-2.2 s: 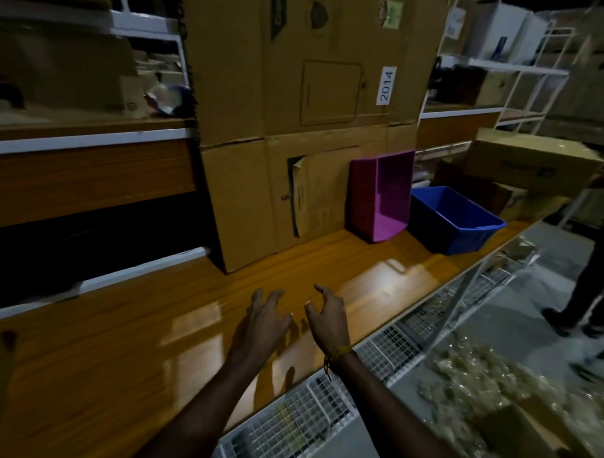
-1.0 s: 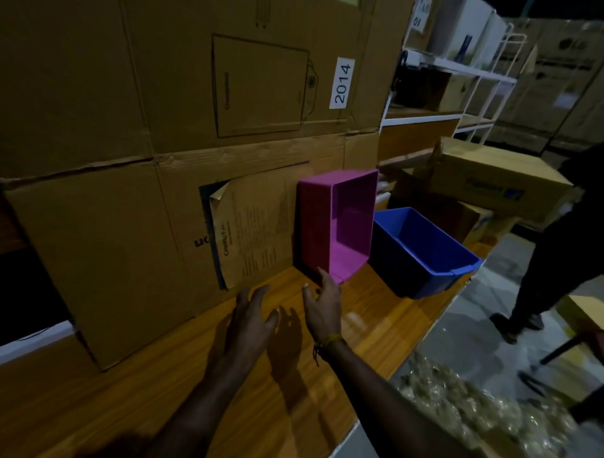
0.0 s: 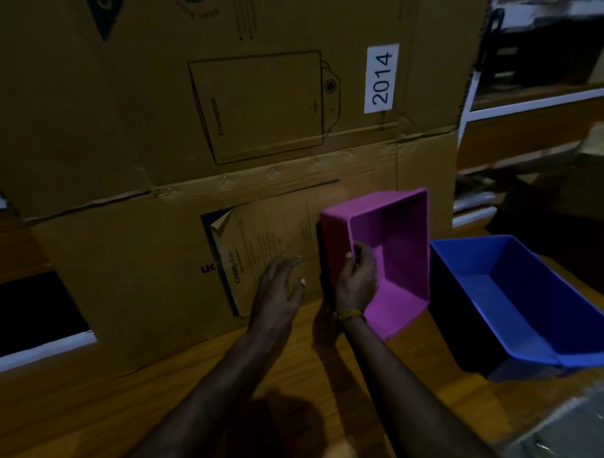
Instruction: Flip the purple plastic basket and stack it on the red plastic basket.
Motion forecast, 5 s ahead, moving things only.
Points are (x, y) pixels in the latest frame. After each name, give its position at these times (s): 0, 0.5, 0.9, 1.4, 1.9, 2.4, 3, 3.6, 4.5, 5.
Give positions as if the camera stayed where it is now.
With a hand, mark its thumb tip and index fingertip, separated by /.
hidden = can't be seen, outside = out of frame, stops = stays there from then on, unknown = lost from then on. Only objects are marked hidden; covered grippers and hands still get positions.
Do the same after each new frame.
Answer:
purple plastic basket: (379, 260) (328, 312) (306, 342) (249, 389) outside outside outside outside outside outside
left hand: (302, 278)/(302, 256) (280, 284)/(278, 260) (226, 305)/(228, 288) (103, 368)/(113, 338) outside outside outside outside outside outside
right hand: (351, 254)/(354, 243) (353, 336)/(347, 324) (356, 405)/(354, 377) outside/(268, 437) outside outside outside outside outside outside

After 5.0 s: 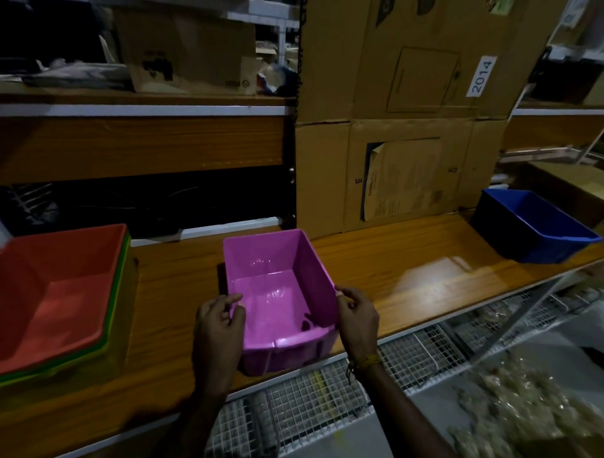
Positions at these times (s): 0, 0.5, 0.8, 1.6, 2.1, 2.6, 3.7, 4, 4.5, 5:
purple plastic basket: (278, 300) (282, 292) (274, 290) (264, 286) (264, 284) (222, 251) (69, 269) (80, 280) (60, 287) (60, 287)
left hand: (241, 305)/(244, 296) (217, 255)/(221, 244) (237, 277)/(231, 267) (251, 298)/(243, 287) (248, 291)/(246, 281) (169, 262)/(174, 254) outside outside (85, 286)/(82, 271) (282, 276)/(274, 255)
right hand: (341, 293)/(336, 286) (351, 251)/(344, 243) (335, 265)/(324, 265) (307, 283)/(307, 276) (303, 280)/(302, 273) (243, 258)/(245, 249) (48, 289)/(55, 276) (65, 304)/(73, 290) (129, 291)/(143, 267) (305, 278)/(314, 259)

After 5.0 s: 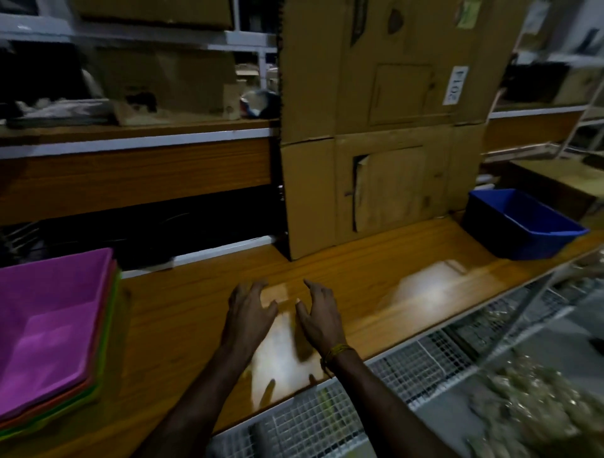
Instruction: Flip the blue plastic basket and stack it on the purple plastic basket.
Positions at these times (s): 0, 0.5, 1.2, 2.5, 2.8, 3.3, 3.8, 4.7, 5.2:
blue plastic basket: (520, 224) (520, 224) (520, 224) (530, 211) (522, 210) (482, 218) (456, 226) (456, 254) (400, 277)
left hand: (275, 299)/(264, 278) (407, 304)/(393, 280) (467, 267)/(456, 249) (517, 230)/(510, 217) (512, 225)/(509, 214) (468, 233)/(467, 225) (438, 238)/(435, 232) (452, 284)/(452, 275) (407, 307)/(404, 300)
right hand: (298, 299)/(305, 278) (429, 303)/(435, 287) (496, 270)/(504, 259) (519, 231)/(523, 234) (518, 233)/(523, 238) (507, 239)/(512, 248) (502, 254)/(504, 250) (466, 279)/(466, 269) (436, 294)/(429, 281)

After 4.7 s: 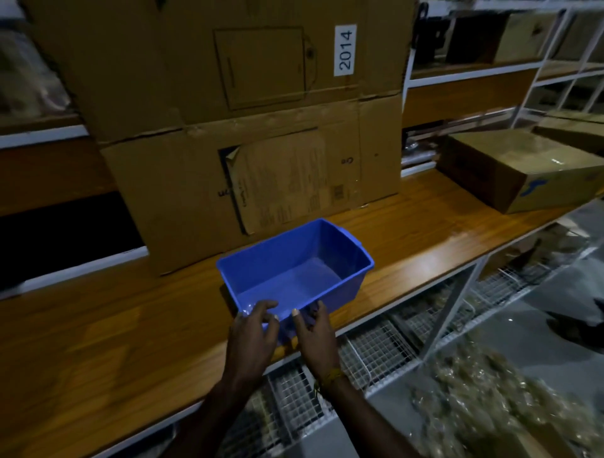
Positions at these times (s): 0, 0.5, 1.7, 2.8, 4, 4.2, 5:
blue plastic basket: (295, 274) (212, 312) outside outside outside outside outside
left hand: (274, 316)/(279, 304) (213, 349)/(217, 339) (10, 346)/(22, 337) (43, 421)/(62, 407) (39, 407)/(39, 401) outside outside
right hand: (291, 309)/(307, 292) (262, 327)/(263, 308) (155, 324)/(145, 314) (140, 344)/(135, 332) (142, 339)/(144, 326) (130, 337)/(134, 324) (46, 315)/(33, 315)

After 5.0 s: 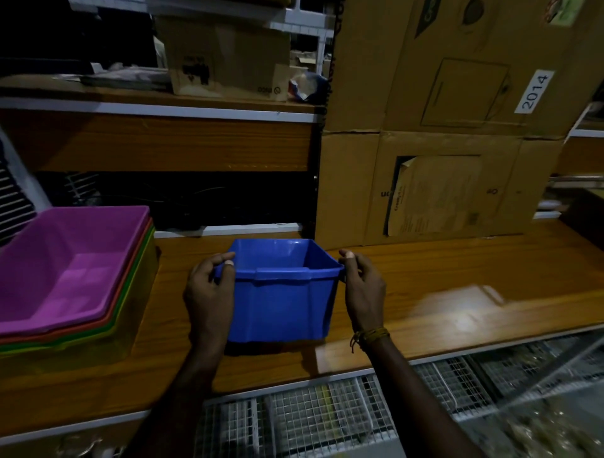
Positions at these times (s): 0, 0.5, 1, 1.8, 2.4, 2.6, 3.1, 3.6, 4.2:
blue plastic basket: (280, 289) (281, 283) (288, 275) (272, 280) (215, 302) (207, 307) (104, 217) outside (14, 247)
left hand: (228, 265)/(232, 255) (247, 294)/(244, 285) (254, 294)/(252, 281) (244, 291)/(243, 281) (189, 310)/(195, 300) (175, 308)/(184, 297) (57, 234)/(71, 227) outside outside
right hand: (349, 255)/(340, 252) (337, 283)/(328, 285) (326, 282)/(326, 273) (303, 285)/(308, 278) (252, 313)/(258, 307) (251, 312)/(255, 305) (177, 241)/(176, 229) (31, 192)/(36, 184) (56, 236)/(65, 237)

